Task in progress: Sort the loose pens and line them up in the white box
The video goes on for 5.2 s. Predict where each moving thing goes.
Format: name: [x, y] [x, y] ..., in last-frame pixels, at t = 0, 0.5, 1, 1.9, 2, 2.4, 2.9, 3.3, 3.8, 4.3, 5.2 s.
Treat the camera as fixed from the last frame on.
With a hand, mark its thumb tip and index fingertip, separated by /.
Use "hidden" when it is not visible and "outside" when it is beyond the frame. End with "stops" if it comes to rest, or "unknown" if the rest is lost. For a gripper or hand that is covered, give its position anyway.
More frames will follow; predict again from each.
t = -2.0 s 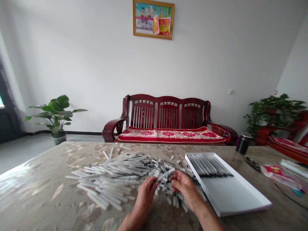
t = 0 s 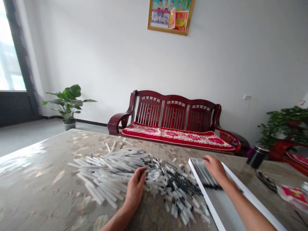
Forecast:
left hand: [147, 172]/[148, 170] [129, 167]/[133, 164] [130, 167]/[133, 164] [134, 168]/[135, 165] [134, 167]/[135, 165] [129, 167]/[133, 167] [145, 172]/[146, 175] [142, 169]/[142, 173] [141, 167]/[140, 172] [144, 168]/[142, 173] [150, 176]/[149, 178]
right hand: [205, 161]/[201, 159] [148, 171]/[146, 170] [143, 173]/[145, 171] [151, 174]/[149, 172] [152, 175]/[151, 172] [140, 175]/[141, 175] [153, 178]/[149, 176] [156, 183]/[150, 186] [160, 178]/[156, 178] [158, 179]/[154, 180] [171, 170]/[167, 168]

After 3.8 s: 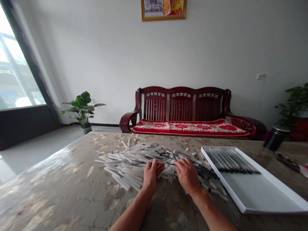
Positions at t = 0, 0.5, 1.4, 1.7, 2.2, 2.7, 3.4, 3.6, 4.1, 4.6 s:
translucent gel pen: [159, 162] [162, 165] [163, 166] [163, 165] [164, 165] [165, 165] [167, 165] stops
left hand: [157, 157]/[156, 162] [160, 158]/[159, 162] [166, 165]/[165, 166] [165, 164]/[164, 165] [165, 163]/[165, 164] [165, 163]/[165, 164] [168, 162]/[167, 164] stops
right hand: [175, 165]/[172, 165] [174, 167]/[170, 167] [185, 158]/[181, 157] [199, 169]/[193, 169] [195, 166]/[191, 165] [174, 168]/[173, 167] [174, 166]/[172, 165] [174, 165]/[172, 165] [174, 161]/[173, 167] [174, 160]/[171, 169]

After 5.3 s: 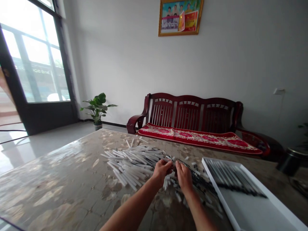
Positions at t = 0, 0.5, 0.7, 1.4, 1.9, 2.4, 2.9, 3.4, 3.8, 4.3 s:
translucent gel pen: [172, 162] [171, 163] [171, 163] [167, 164] [159, 160] [164, 163] [169, 165] [171, 162] [184, 160] [232, 167]
left hand: [174, 161]/[170, 163] [171, 162]/[169, 163] [172, 162]/[170, 164] [169, 160]/[172, 171] [162, 156]/[160, 160] [166, 160]/[163, 163] [167, 161]/[165, 163] [169, 162]/[167, 162] [170, 162]/[167, 160] [166, 161]/[163, 160]
right hand: [177, 161]/[174, 169] [175, 161]/[174, 169] [176, 161]/[174, 169] [177, 161]/[178, 171] [175, 181]/[172, 180] [182, 164]/[183, 164] [178, 164]/[180, 165] [179, 163]/[180, 162] [190, 158]/[190, 160] [230, 161]/[230, 163]

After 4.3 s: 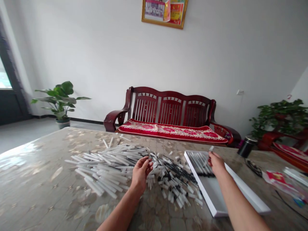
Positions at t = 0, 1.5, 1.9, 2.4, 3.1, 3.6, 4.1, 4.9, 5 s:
translucent gel pen: hidden hidden [151, 160] [144, 161] [144, 162] [145, 163] [146, 162] [152, 162] [148, 161]
left hand: [150, 159]/[147, 158] [131, 152]/[131, 150] [154, 160]/[151, 162] [147, 156]/[144, 160] [147, 157]/[143, 159] [145, 158]/[142, 160] [146, 157]/[143, 160] [153, 161]/[150, 163] [151, 160]/[148, 161]
right hand: [207, 152]/[207, 153] [151, 166]/[148, 165] [156, 162]/[152, 160] [164, 161]/[164, 164] [166, 163]/[164, 163] [167, 171]/[164, 171] [167, 171]/[164, 171] [166, 164]/[164, 163] [161, 173]/[158, 175]

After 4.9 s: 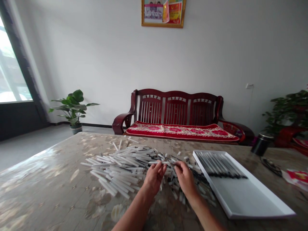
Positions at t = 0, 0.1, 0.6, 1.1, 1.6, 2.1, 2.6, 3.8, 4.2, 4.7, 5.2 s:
translucent gel pen: [161, 163] [157, 162] [157, 163] [162, 164] [164, 165] [165, 165] [166, 165] [166, 164] [167, 164] [168, 179] [156, 161]
left hand: [162, 162]/[159, 163] [159, 161]/[157, 162] [160, 162]/[158, 163] [163, 162]/[160, 164] [164, 163]/[161, 164] [166, 164]/[162, 165] [168, 164]/[163, 165] [168, 164]/[164, 165] [170, 165]/[166, 164] [171, 169]/[171, 176] [162, 160]/[158, 161]
right hand: [176, 165]/[173, 164] [171, 173]/[168, 175] [171, 177]/[165, 180] [177, 164]/[176, 163] [176, 165]/[175, 164] [176, 165]/[175, 165] [177, 164]/[175, 169] [177, 163]/[176, 173] [178, 160]/[178, 173] [176, 164]/[177, 172] [179, 177]/[178, 178]

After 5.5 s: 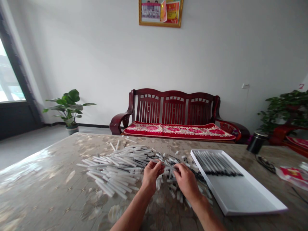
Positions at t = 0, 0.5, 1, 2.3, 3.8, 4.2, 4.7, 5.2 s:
translucent gel pen: [161, 164] [163, 164] [168, 167] hidden hidden hidden hidden hidden
translucent gel pen: hidden hidden hidden hidden hidden [144, 157] [153, 164] [154, 165]
left hand: [162, 162]/[160, 162] [164, 163]/[161, 163] [167, 164]/[164, 165] [162, 163]/[158, 162] [130, 156]/[130, 155] [139, 155]/[141, 155] [157, 159]/[158, 163] [159, 160]/[158, 164]

